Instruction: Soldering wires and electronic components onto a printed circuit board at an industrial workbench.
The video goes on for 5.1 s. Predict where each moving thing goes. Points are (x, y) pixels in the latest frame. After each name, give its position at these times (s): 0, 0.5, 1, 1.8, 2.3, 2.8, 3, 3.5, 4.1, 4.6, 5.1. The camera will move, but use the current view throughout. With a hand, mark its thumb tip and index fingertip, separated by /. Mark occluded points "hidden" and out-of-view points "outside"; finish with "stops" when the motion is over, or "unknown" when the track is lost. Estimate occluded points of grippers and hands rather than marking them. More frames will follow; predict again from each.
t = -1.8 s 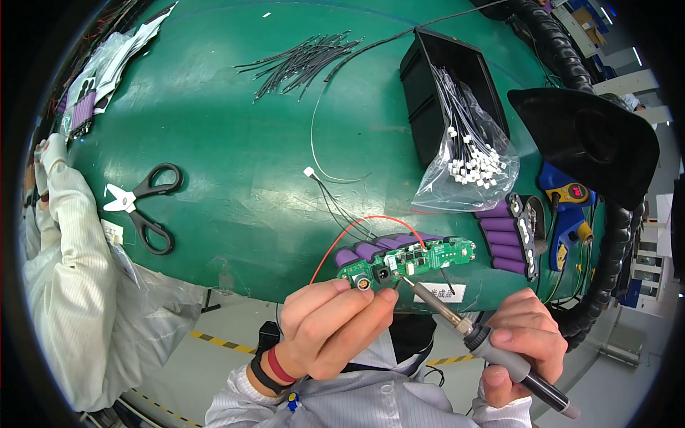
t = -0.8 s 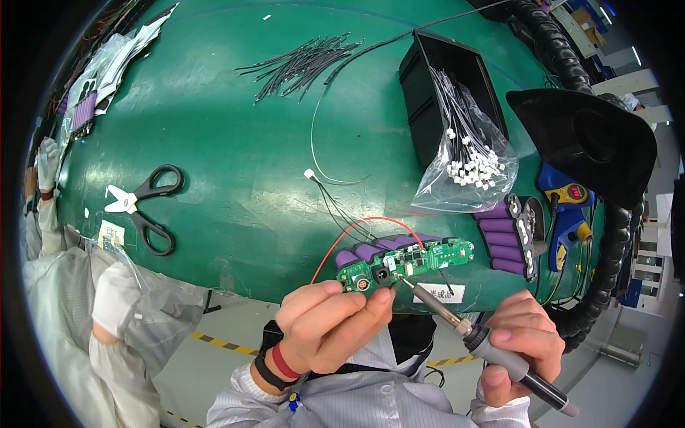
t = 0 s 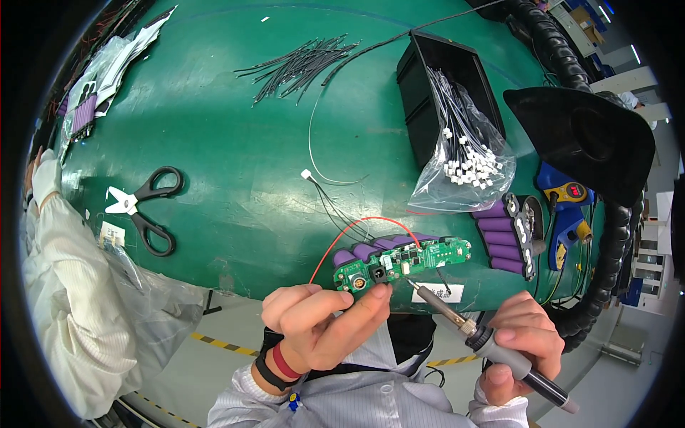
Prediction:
left hand: (370, 290)/(385, 291) (368, 284)/(375, 289) (370, 281)/(368, 280) (370, 279)/(371, 280) (379, 278)/(376, 280) (383, 276)/(379, 278) (384, 277)/(379, 279) (382, 277)/(381, 279) (383, 275)/(383, 277) (389, 274)/(384, 277) (389, 278)/(385, 279)
right hand: (476, 372)/(502, 333) (486, 393)/(510, 341) (490, 380)/(518, 334) (472, 357)/(501, 314) (476, 358)/(503, 315) (473, 356)/(500, 313) (475, 357)/(501, 316) stops

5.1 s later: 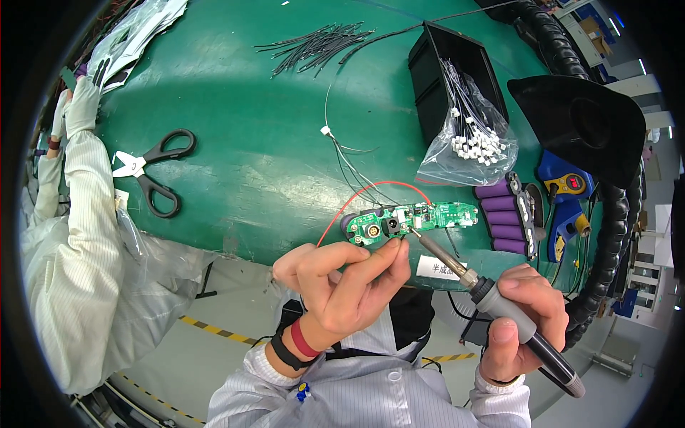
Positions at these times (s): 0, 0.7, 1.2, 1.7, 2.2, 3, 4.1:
soldering iron with grey grip: (496, 303) (505, 310) (516, 316) (521, 320) (521, 322) (522, 327) (492, 343)
left hand: (395, 247)/(393, 244) (395, 245)/(393, 243) (394, 245)/(393, 242) (394, 245)/(394, 243) (392, 247)/(392, 245) (389, 246)/(388, 245) (400, 282)/(402, 272)
right hand: (485, 321)/(511, 282) (500, 339)/(522, 292) (514, 353)/(531, 302) (523, 356)/(538, 307) (523, 359)/(538, 310) (521, 364)/(538, 315) (482, 365)/(505, 333)

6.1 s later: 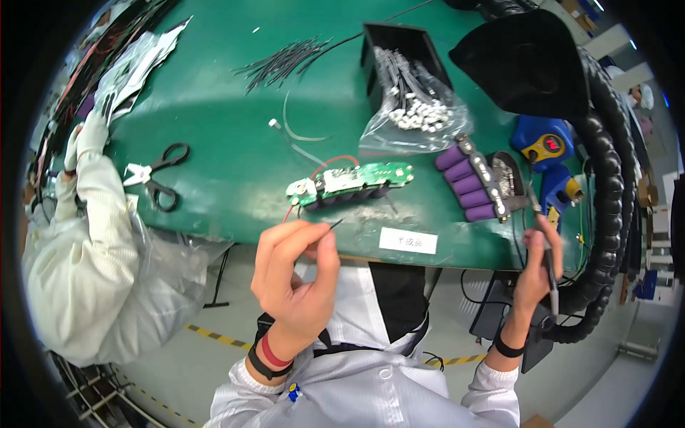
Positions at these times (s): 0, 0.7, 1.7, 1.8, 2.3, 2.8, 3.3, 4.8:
soldering iron with grey grip: (546, 251) (397, 157) (438, 243) (435, 244) (461, 283) (475, 279) (490, 276) (426, 281)
purple battery pack with green circuit board and leads: (350, 184) (340, 185) (370, 229) (372, 229) (374, 233) (387, 260) (379, 256) (364, 237)
silver solder wire with black sleeve: (286, 100) (286, 100) (286, 100) (286, 100) (286, 100) (286, 100) (286, 100) (296, 140)
left hand: (326, 233)/(321, 225) (327, 225)/(321, 220) (363, 221)/(365, 210) (365, 224)/(368, 214) (367, 231)/(378, 216) (372, 234)/(386, 213) (368, 223)/(385, 211) (326, 198)/(330, 192)
right hand: (537, 233)/(540, 219) (383, 198)/(377, 180) (370, 257)/(414, 244) (372, 260)/(412, 246) (422, 300)/(430, 290) (481, 298)/(491, 267) (507, 287)/(501, 261) (361, 285)/(404, 285)

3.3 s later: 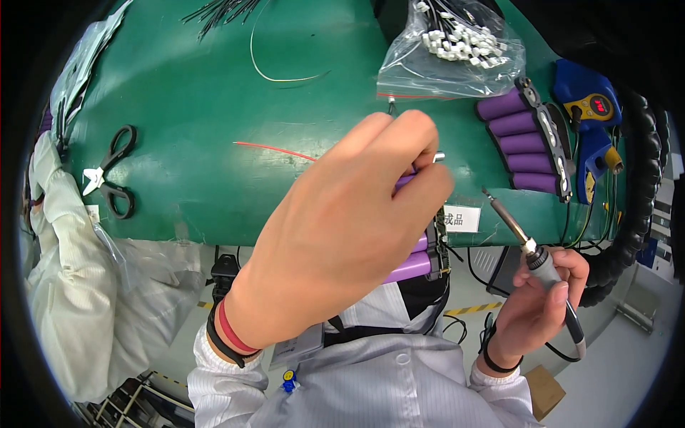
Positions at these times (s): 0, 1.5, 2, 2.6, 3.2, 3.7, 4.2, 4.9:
soldering iron with grey grip: (544, 270) (464, 267) (492, 276) (517, 253) (534, 274) (492, 391) (444, 383) (443, 377)
purple battery pack with green circuit board and leads: (415, 251) (389, 221) (385, 216) (381, 212) (383, 237) (375, 230) stops
silver solder wire with black sleeve: (252, 37) (275, 86) (270, 85) (237, 84) (166, 112) (204, 131) (204, 125) (219, 119)
left hand: (395, 200)/(422, 185) (330, 169)/(337, 159) (312, 170)/(310, 165) (254, 158)/(258, 156) (255, 251)/(270, 239) (299, 281)/(316, 286) (298, 274)/(314, 268) (309, 266)/(330, 256)
right hand: (566, 290)/(555, 249) (383, 275)/(441, 277) (384, 273)/(451, 293) (417, 236)/(468, 276) (413, 277)/(489, 303) (450, 413)/(480, 418) (417, 388)/(461, 369) (416, 384)/(457, 363)

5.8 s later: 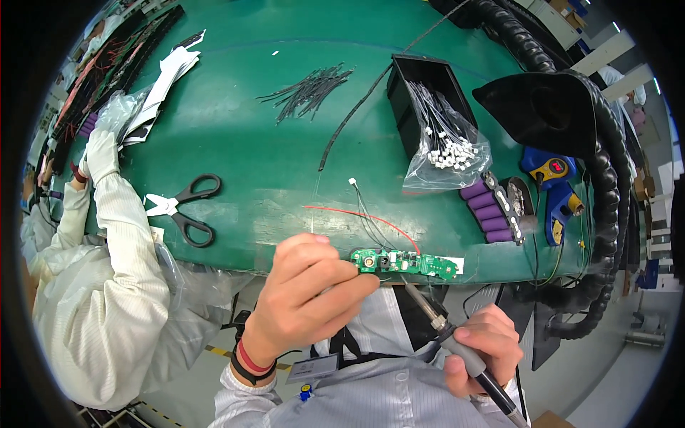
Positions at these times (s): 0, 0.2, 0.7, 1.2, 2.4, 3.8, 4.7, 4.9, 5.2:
soldering iron with grey grip: (455, 342) (452, 340) (451, 336) (449, 336) (477, 273) (490, 328) (463, 340) stops
silver solder wire with black sleeve: (316, 193) (323, 193) (324, 192) (325, 192) (356, 137) stops
left hand: (352, 285)/(366, 280) (359, 284)/(375, 280) (360, 281)/(378, 277) (359, 280)/(378, 276) (348, 321)/(358, 316) (380, 287)/(377, 278) (385, 296)/(384, 289) stops
right hand: (440, 356)/(461, 333) (438, 350)/(457, 330) (436, 345)/(456, 325) (433, 352)/(458, 325) (441, 286)/(460, 287) (463, 359)/(494, 326) (448, 357)/(464, 339) stops

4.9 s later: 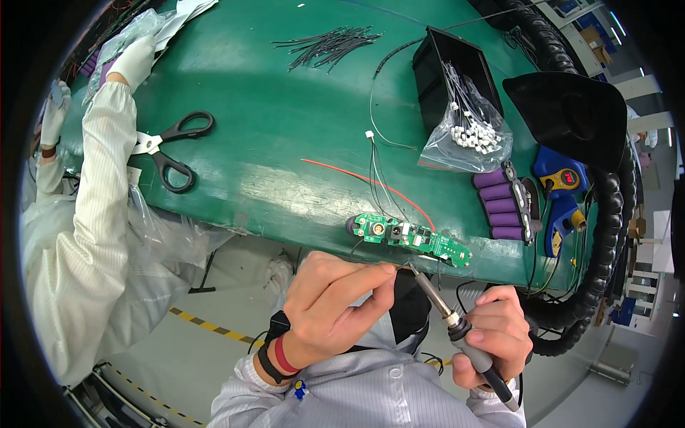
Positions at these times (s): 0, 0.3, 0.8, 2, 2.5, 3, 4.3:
soldering iron with grey grip: (463, 337) (464, 337) (464, 335) (487, 255) (502, 258) (538, 297) (496, 317)
purple battery pack with green circuit board and leads: (409, 238) (409, 238) (409, 238) (431, 231) (449, 231) stops
left hand: (381, 276)/(387, 267) (381, 276)/(387, 268) (382, 276)/(389, 269) (390, 250)/(389, 240) (414, 240)/(416, 230) (423, 241)/(423, 232) (428, 247)/(429, 232)
right hand: (445, 352)/(461, 336) (446, 352)/(461, 337) (449, 350)/(465, 332) (440, 259)/(484, 267) (451, 264)/(499, 267) (509, 337)/(543, 297) (480, 331)/(510, 306)

